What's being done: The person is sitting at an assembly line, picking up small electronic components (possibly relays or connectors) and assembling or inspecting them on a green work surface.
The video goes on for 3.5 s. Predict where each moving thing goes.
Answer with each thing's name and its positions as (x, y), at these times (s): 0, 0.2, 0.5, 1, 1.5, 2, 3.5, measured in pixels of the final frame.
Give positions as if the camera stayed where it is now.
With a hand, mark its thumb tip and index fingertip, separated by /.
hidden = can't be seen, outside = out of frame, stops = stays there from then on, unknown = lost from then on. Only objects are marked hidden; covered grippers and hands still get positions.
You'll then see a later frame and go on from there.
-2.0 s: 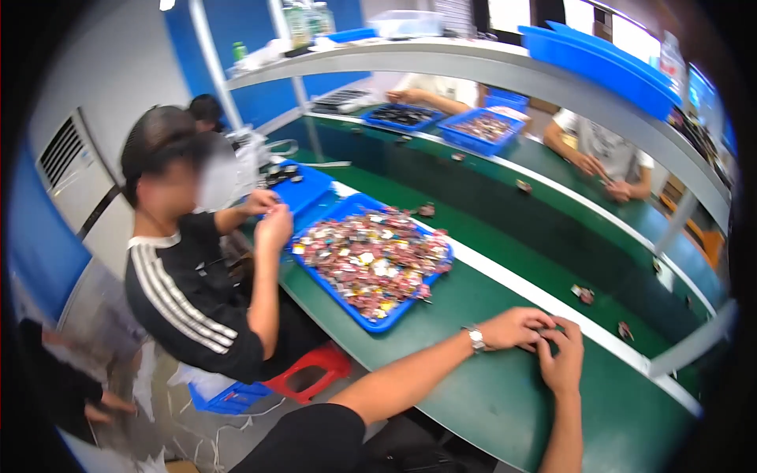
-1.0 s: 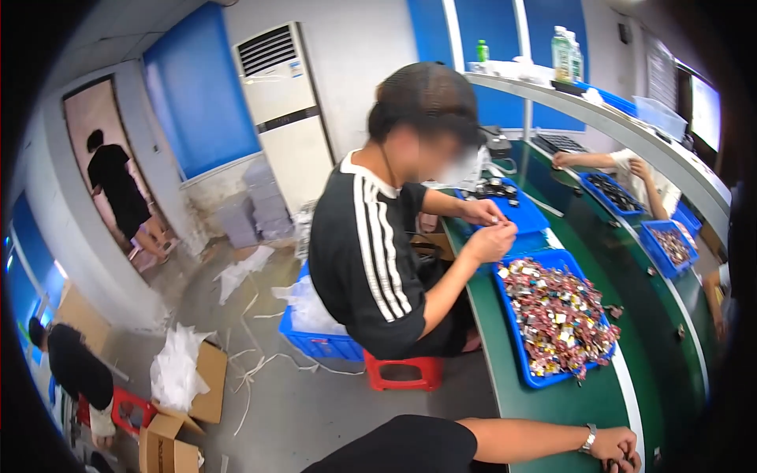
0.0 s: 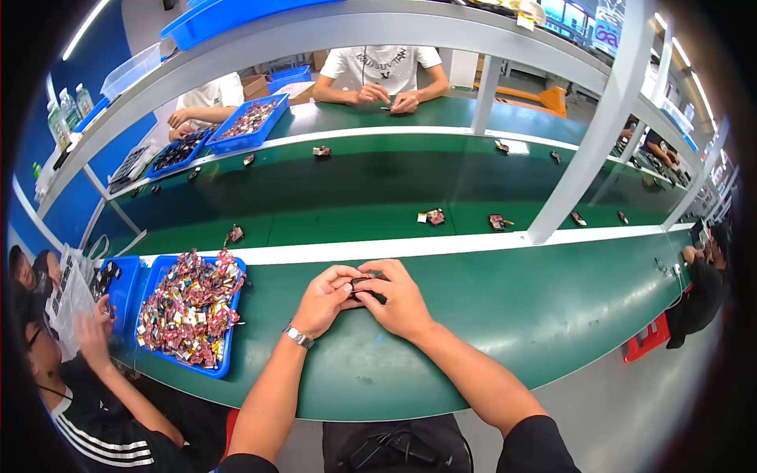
small black casing with red circuit board: (364, 290) (390, 288) (408, 287) (413, 289) (412, 284) (350, 305) (449, 248)
right hand: (362, 295)/(359, 287) (361, 294)/(357, 287) (358, 296)/(353, 286) (357, 296)/(353, 285) (355, 294)/(349, 284) (361, 286)/(359, 280) (443, 210)/(448, 197)

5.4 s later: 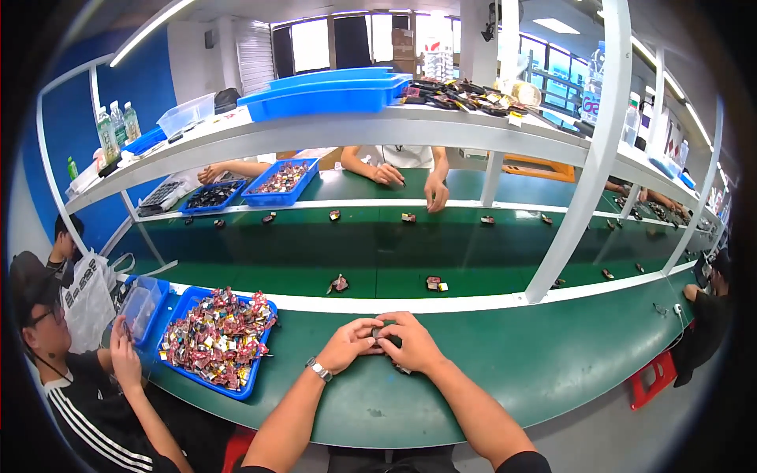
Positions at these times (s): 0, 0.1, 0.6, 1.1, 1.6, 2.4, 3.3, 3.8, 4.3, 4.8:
small black casing with red circuit board: (378, 335) (381, 336) (378, 334) (375, 335) (377, 331) (373, 328) (373, 332) (378, 332) (437, 289) (456, 280)
small black casing with red circuit board: (338, 284) (338, 284) (338, 284) (338, 284) (338, 284) (338, 284) (338, 284) (338, 284) (338, 284) (369, 284)
left hand: (374, 340)/(382, 324) (373, 339)/(381, 327) (368, 333)/(378, 324) (370, 332)/(378, 324) (366, 330)/(374, 322) (367, 326)/(373, 317) (367, 328)/(373, 319) (368, 327)/(371, 321) (366, 322)/(369, 316) (374, 326)/(378, 320)
right hand: (383, 341)/(383, 337) (382, 346)/(381, 340) (378, 342)/(377, 336) (380, 340)/(376, 334) (378, 338)/(373, 331) (378, 332)/(378, 324) (377, 332)/(378, 326) (377, 332)/(378, 321) (438, 282)/(443, 280) (413, 293)/(424, 274)

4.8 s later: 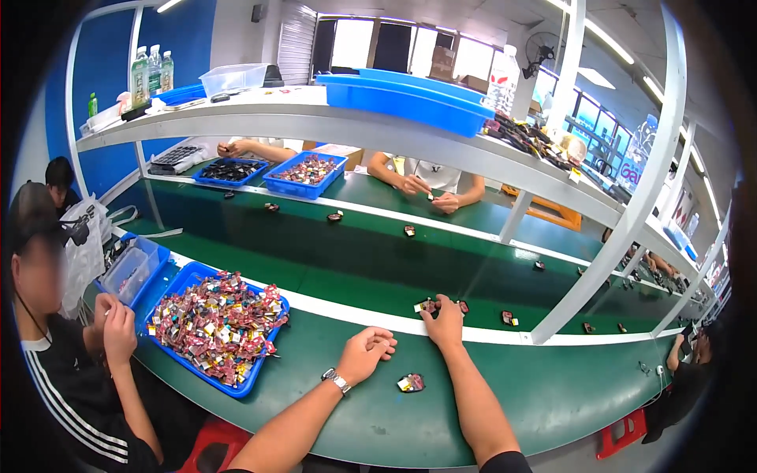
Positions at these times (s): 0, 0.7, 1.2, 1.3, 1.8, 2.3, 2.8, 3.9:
small black casing with red circuit board: (427, 307) (420, 376) (430, 367) (430, 368) (429, 366) (435, 368) (439, 363) (443, 360)
left hand: (385, 342)/(389, 337) (385, 345)/(396, 343) (382, 347)/(392, 339) (383, 349)/(393, 341) (384, 354)/(396, 342) (385, 358)/(395, 346) (381, 350)/(388, 341) (378, 348)/(382, 340)
right hand: (423, 315)/(437, 298) (402, 366)/(400, 333) (403, 360)/(396, 352) (403, 362)/(397, 354) (395, 362)/(393, 358) (394, 365)/(392, 360) (389, 358)/(388, 351) (387, 358)/(384, 350)

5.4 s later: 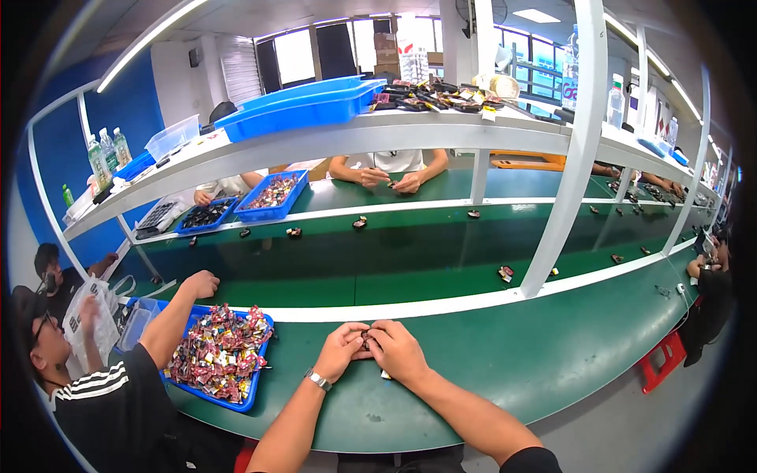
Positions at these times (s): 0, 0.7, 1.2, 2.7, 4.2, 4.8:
small black casing with red circuit board: (365, 338) (373, 344) (416, 287) (503, 273) stops
small black casing with red circuit board: (387, 375) (387, 375) (387, 375) (370, 344) stops
right hand: (372, 341)/(371, 334) (375, 337)/(376, 327) (426, 277)/(430, 274) (385, 340)/(376, 333) (380, 350)/(379, 346) (376, 348)/(373, 342)

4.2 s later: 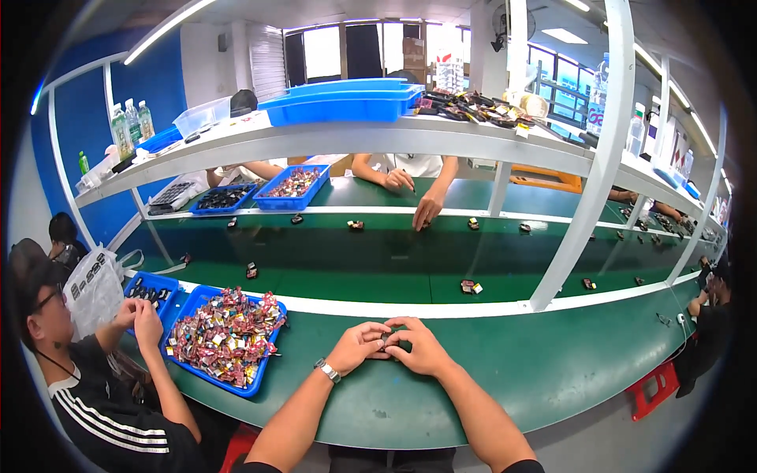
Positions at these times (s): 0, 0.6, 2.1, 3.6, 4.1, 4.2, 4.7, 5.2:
small black casing with red circuit board: (389, 343) (386, 340) (382, 335) (380, 343) (381, 336) (408, 317) (422, 271) (457, 283)
left hand: (381, 342)/(389, 330) (378, 337)/(385, 329) (374, 333)/(380, 324) (380, 333)/(383, 327) (373, 328)/(376, 321) (366, 323)/(369, 318) (369, 324)/(371, 323) (359, 311)/(364, 328)
right hand: (391, 348)/(390, 344) (387, 346)/(385, 339) (387, 338)/(387, 330) (387, 335)/(389, 325) (396, 328)/(397, 317) (414, 311)/(414, 303) (414, 275)/(416, 264) (312, 279)/(326, 261)

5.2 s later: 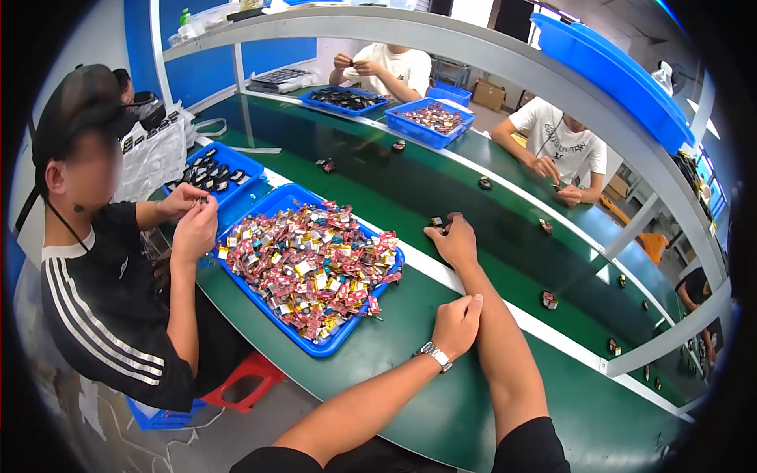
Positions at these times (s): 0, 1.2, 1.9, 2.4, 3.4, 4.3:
small black casing with red circuit board: (439, 225) (562, 364) (563, 362) (563, 359) (567, 360) (561, 358)
left hand: (482, 299)/(474, 317) (483, 325)/(493, 316) (481, 326)/(491, 320) (481, 325)/(490, 318) (485, 339)/(496, 323) (482, 328)/(489, 320)
right hand: (429, 231)/(450, 218) (500, 335)/(504, 326) (495, 341)/(497, 330) (493, 344)/(496, 335) (495, 342)/(496, 337) (488, 342)/(488, 334)

